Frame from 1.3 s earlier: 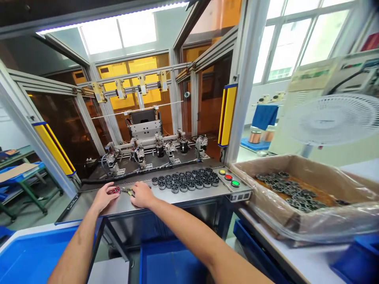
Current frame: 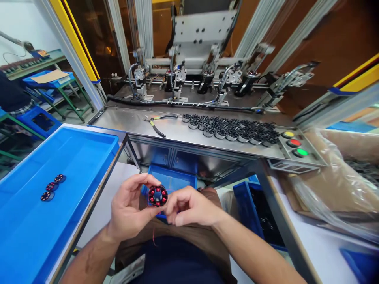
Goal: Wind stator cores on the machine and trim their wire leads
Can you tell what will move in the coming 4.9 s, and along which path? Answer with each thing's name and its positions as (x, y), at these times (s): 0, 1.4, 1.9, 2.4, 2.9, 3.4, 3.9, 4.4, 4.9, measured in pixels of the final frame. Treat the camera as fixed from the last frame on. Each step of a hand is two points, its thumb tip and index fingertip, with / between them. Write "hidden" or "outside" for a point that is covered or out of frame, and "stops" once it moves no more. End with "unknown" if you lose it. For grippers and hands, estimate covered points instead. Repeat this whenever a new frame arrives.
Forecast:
stator wound with red wire: (158, 196) (163, 195) (164, 190) (166, 199) (164, 199) (160, 196) (159, 198) (156, 200) (156, 200)
left hand: (163, 208)/(147, 177) (165, 207)/(155, 175) (166, 207)/(168, 180) (169, 208)/(166, 189) (167, 207)/(166, 190) (164, 204)/(160, 187) stops
right hand: (178, 226)/(171, 216) (170, 205)/(180, 199) (177, 196)/(181, 204) (177, 195)/(179, 202) (172, 198)/(175, 196) (173, 196)/(175, 192) (171, 197)/(172, 201) (173, 202)/(170, 199) (173, 213)/(168, 209)

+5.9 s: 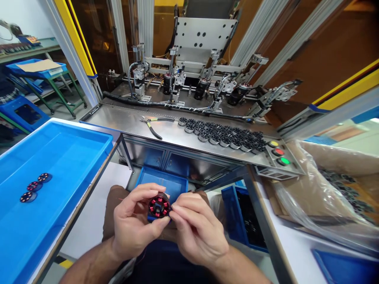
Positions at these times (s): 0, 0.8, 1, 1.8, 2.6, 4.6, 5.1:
stator wound with red wire: (159, 207) (159, 198) (156, 203) (155, 205) (160, 202) (163, 223) (164, 220)
left hand: (169, 218)/(160, 195) (153, 206)/(168, 189) (149, 213)/(160, 195) (152, 224)/(157, 199) (158, 205)/(163, 199) (153, 220)/(168, 221) (149, 199)/(170, 214)
right hand: (176, 213)/(170, 209) (171, 201)/(166, 206) (171, 201)/(168, 206) (170, 208)/(166, 211) (173, 208)/(169, 208) unknown

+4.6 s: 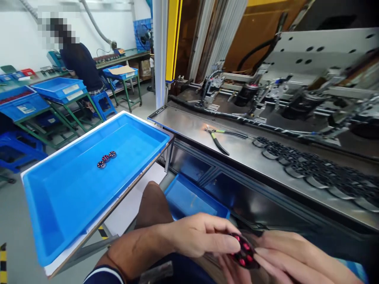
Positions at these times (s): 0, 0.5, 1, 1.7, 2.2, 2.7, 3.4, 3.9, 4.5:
stator wound with red wire: (243, 250) (235, 245) (229, 220) (241, 213) (240, 208) (244, 213) (235, 207) (247, 221) (232, 205)
left hand: (236, 241)/(242, 250) (220, 212)/(240, 241) (224, 241)/(222, 202) (222, 212)/(223, 196) (238, 221)/(241, 201) (234, 218)/(234, 198) (231, 226)/(231, 211) (240, 237)/(240, 204) (223, 207)/(241, 199)

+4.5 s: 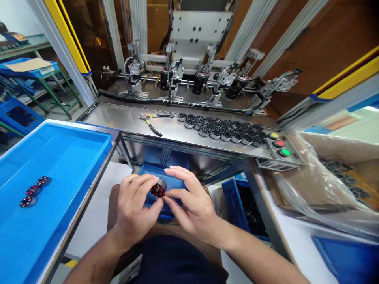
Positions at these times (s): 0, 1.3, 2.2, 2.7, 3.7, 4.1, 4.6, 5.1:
stator wound with red wire: (158, 189) (153, 193) (147, 199) (129, 199) (141, 186) (149, 187) (148, 189) (149, 194)
green and black wire cutters: (150, 120) (150, 120) (150, 120) (147, 121) (177, 197) (172, 215) stops
left hand: (157, 192)/(161, 181) (159, 200)/(155, 183) (150, 207)/(149, 190) (131, 212)/(125, 208) (141, 196)/(139, 186) (151, 198)/(149, 186) (150, 200)/(148, 190) (149, 206)/(149, 197)
right hand: (168, 197)/(166, 199) (161, 205)/(163, 199) (164, 196)/(162, 198) (145, 133)/(150, 117) (174, 214)/(171, 182) (174, 228)/(163, 199) (175, 226)/(160, 202) (177, 227)/(161, 198)

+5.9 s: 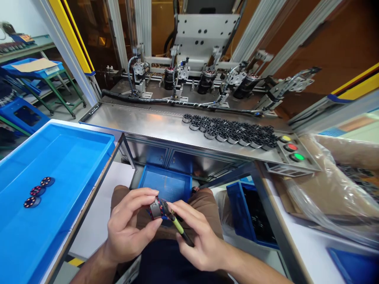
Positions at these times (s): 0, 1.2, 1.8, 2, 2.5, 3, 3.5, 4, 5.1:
stator wound with red wire: (158, 208) (157, 204) (156, 204) (156, 204) (155, 204) (150, 199) (139, 200) (129, 205) hidden
green and black wire cutters: (176, 224) (191, 232) (185, 231) (183, 229) (183, 228) (190, 211) (192, 213) (183, 212) (137, 118)
left hand: (155, 218)/(154, 200) (154, 210)/(160, 199) (150, 211)/(149, 200) (150, 211)/(150, 199) (149, 211)/(147, 198) (150, 208)/(138, 192) (134, 212)/(133, 179) (125, 217)/(120, 184) unknown
right hand: (183, 238)/(167, 205) (205, 261)/(182, 217) (198, 263)/(181, 218) (193, 261)/(172, 218) (194, 266)/(179, 255) (190, 237)/(178, 211) (193, 239)/(180, 212) (186, 239)/(169, 206) (142, 139)/(140, 129)

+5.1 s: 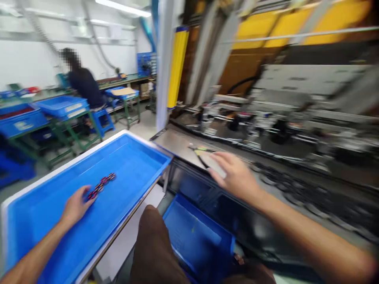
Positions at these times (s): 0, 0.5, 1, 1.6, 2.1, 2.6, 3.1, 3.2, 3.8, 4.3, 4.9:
right hand: (210, 169)/(208, 158) outside unknown

